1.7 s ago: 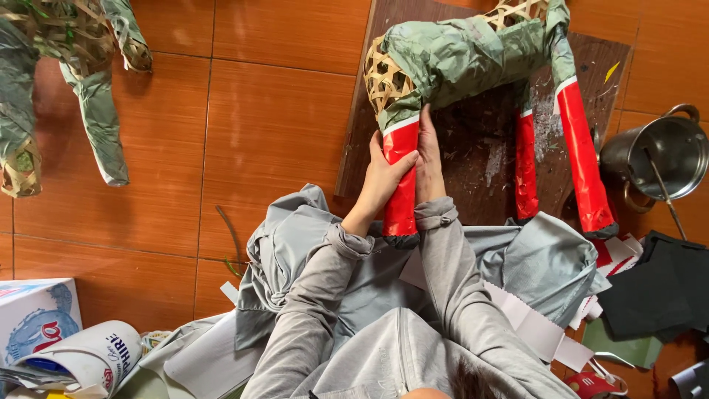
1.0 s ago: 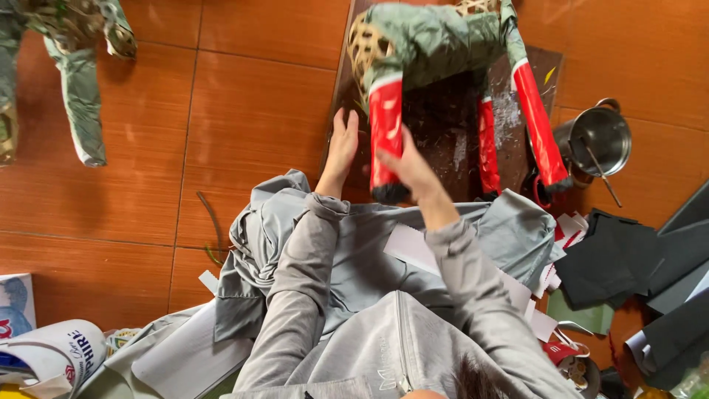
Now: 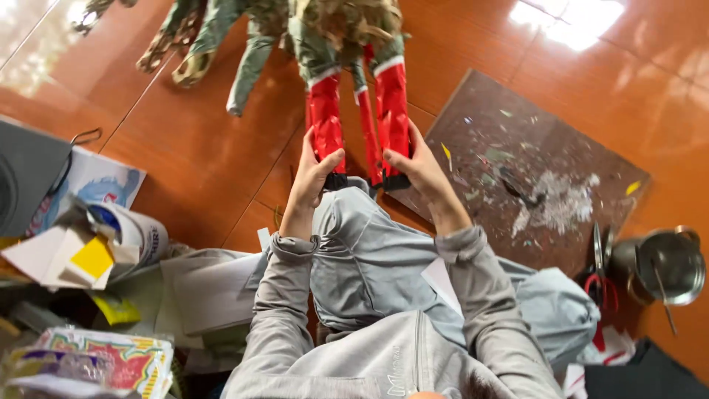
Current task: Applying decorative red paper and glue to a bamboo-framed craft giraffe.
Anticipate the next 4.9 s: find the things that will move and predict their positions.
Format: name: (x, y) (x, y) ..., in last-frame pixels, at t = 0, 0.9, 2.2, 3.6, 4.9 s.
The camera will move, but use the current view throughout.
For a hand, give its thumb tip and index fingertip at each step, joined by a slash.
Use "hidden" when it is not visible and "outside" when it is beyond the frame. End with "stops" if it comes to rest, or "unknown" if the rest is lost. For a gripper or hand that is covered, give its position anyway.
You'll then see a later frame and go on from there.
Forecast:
bamboo giraffe frame with red legs: (352, 50) (351, 56) (403, 92) stops
stack of white-backed red paper strips: (441, 283) (441, 283) (459, 349) (521, 324) (516, 224)
left hand: (341, 152)/(321, 121) (324, 150)/(314, 121) (471, 356)/(479, 353) (604, 319)/(617, 305) (549, 219)/(558, 209)
right hand: (388, 153)/(400, 115) (372, 160)/(395, 123) (572, 373)/(568, 374) (606, 331)/(598, 324) (607, 210)/(601, 227)

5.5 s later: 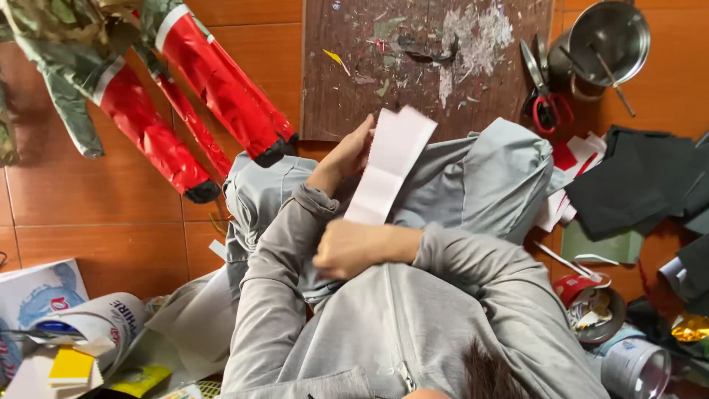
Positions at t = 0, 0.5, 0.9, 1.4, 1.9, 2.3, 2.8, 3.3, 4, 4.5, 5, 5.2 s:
stack of white-backed red paper strips: (388, 168) (372, 151) (383, 81) (366, 75) (360, 77) (362, 77) (364, 75) (369, 84) (364, 64) (370, 53) (360, 54) (360, 54)
red paper strip with white back: hidden hidden hidden hidden hidden hidden hidden hidden (343, 74) (345, 76) (350, 87) (357, 101)
steel glue pot: (602, 47) (602, 47) (602, 47) (602, 47) (668, 26) outside (517, 5) stops
wooden glue brush: (613, 81) (613, 81) (613, 81) (665, 55) outside outside outside (519, 25) (321, 62) (333, 100) (353, 136) (359, 127)
left hand: (376, 123)/(387, 140) (374, 123)/(366, 93) (365, 133)/(360, 116) (355, 131)/(349, 118) (351, 129)/(344, 115) (352, 129)/(345, 115) (357, 131)/(349, 113) (351, 125)/(349, 122) (364, 130)/(361, 123) (365, 133)/(367, 129) (350, 113)/(363, 113) (349, 110)/(366, 112)
right hand: (323, 276)/(334, 263) (384, 112)/(385, 103) unknown

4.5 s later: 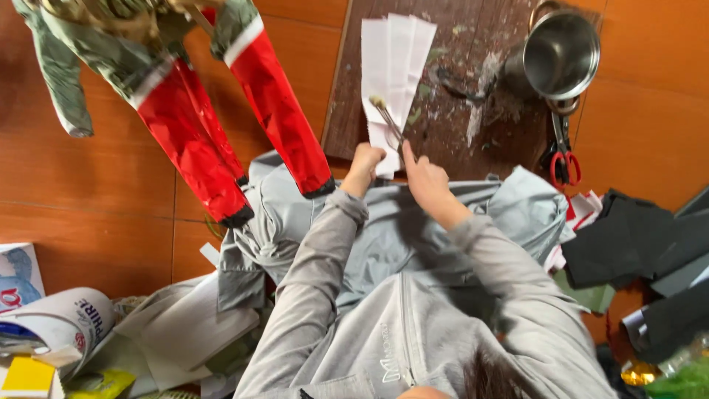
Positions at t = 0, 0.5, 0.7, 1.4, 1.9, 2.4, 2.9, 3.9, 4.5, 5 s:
stack of white-backed red paper strips: (404, 78) (381, 87) stops
red paper strip with white back: (379, 94) (385, 107) (391, 122) (387, 126) (389, 123) (388, 131) (439, 139) (240, 119) (212, 51) (151, 43)
wooden glue brush: (392, 125) (417, 170) (425, 163) (421, 181) (433, 174) (558, 93) (529, 76) stops
left hand: (387, 153)/(389, 149) (379, 132)/(392, 135) (381, 130)/(396, 135) (369, 115)/(389, 111) (370, 115)/(385, 107) (382, 128)/(386, 112) (424, 141)/(421, 104) (201, 143)/(196, 134) (172, 71)/(172, 69) (64, 80)/(53, 75)
right hand: (415, 169)/(409, 140) (440, 214)/(425, 188) (438, 210)/(434, 186) (441, 224)/(440, 210) (447, 214)/(449, 209) (552, 111)/(569, 97) (449, 177)/(452, 160) (246, 113)/(241, 114) (189, 27)/(186, 27) (198, 13)/(191, 15)

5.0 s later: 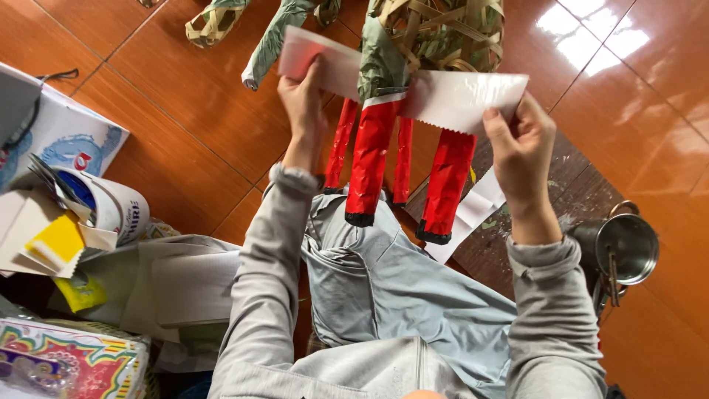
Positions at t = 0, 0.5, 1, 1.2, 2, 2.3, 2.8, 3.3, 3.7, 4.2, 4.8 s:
stack of white-backed red paper strips: (471, 213) (471, 213) (471, 213) (471, 213) (471, 213) (471, 213) (471, 213) (471, 213) (471, 213) (471, 213) (519, 213)
red paper strip with white back: (415, 91) (440, 96) (449, 95) (446, 91) (375, 59) (380, 60) (381, 67) (384, 66) (382, 68) (375, 51) (375, 51)
left hand: (319, 62)/(315, 54) (383, 85)/(380, 92) (436, 103)/(440, 86) (425, 92)/(429, 86) (354, 49)/(359, 53) (356, 47)/(364, 47) (351, 33)/(355, 34) (366, 45)/(368, 19) (366, 16)/(379, 28) (279, 128)/(285, 107) (462, 251)/(463, 234)
right hand: (490, 109)/(483, 105) (501, 93)/(496, 97) (499, 101)/(491, 92) (488, 100)/(482, 102) (415, 72)/(411, 64) (407, 81)/(411, 60) (407, 78)/(409, 63) (410, 76)/(411, 62) (408, 75)/(409, 62) (454, 118)/(458, 85) (464, 241)/(486, 218)

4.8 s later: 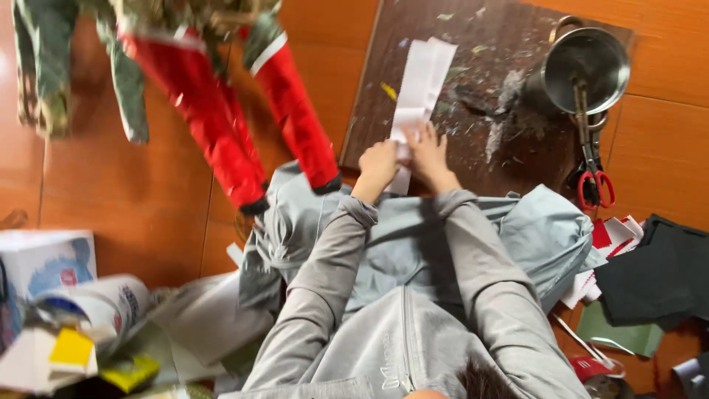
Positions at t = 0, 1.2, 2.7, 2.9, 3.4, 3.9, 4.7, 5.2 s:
bamboo giraffe frame with red legs: (205, 50) (205, 50) (205, 50) (205, 50) (205, 50) (205, 50) (137, 31) (180, 52)
stack of white-backed red paper strips: (419, 105) (425, 117) (285, 194) stops
red paper strip with white back: hidden (404, 105) (363, 99) (365, 116) (374, 115) (399, 111) (423, 141) (415, 141)
wooden glue brush: (582, 116) (538, 121) (411, 173) (417, 175) (551, 86) (527, 94) stops
left hand: (400, 170)/(391, 154) (393, 150)/(397, 142) (386, 124)/(398, 125) (387, 127)/(398, 129) (390, 124)/(397, 127) (394, 111)/(399, 119) (233, 126)/(246, 89) (318, 182)/(287, 140)
right hand: (400, 159)/(405, 126) (534, 145)/(524, 141) (430, 209)/(429, 190) (438, 215)/(435, 195) (550, 141)/(547, 129) (471, 126)/(467, 129) (452, 132)/(446, 124) (427, 130)/(421, 128)

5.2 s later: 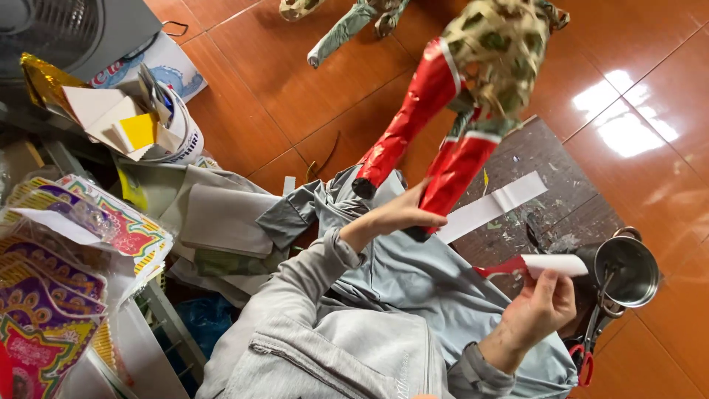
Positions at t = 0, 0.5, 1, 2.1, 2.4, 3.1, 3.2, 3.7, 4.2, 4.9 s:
bamboo giraffe frame with red legs: (482, 78) (496, 111) (505, 96) (505, 96) (505, 96) (505, 96) (505, 96) (505, 96) (505, 96) (495, 96)
red paper strip with white back: (537, 266) (512, 197) (513, 188) (487, 131) (482, 132) (502, 115) (527, 122) (521, 124) (512, 130) (498, 131)
left hand: (445, 221)/(448, 176) (449, 219)/(459, 194) (442, 145)/(470, 150) (458, 135)/(473, 137) (451, 130)/(471, 129) (497, 135)/(498, 104) (506, 148)/(518, 104) (505, 157)/(534, 119) (504, 162)/(527, 114) (444, 216)/(439, 172)
right hand: (556, 269)/(550, 263) (527, 204)/(522, 207) (569, 217)/(566, 214) (492, 135)/(489, 136) (461, 160)/(471, 137) (522, 158)/(525, 139) (518, 159)/(528, 138) (532, 131)/(522, 135) (535, 134)/(523, 119) (522, 140)/(513, 124)

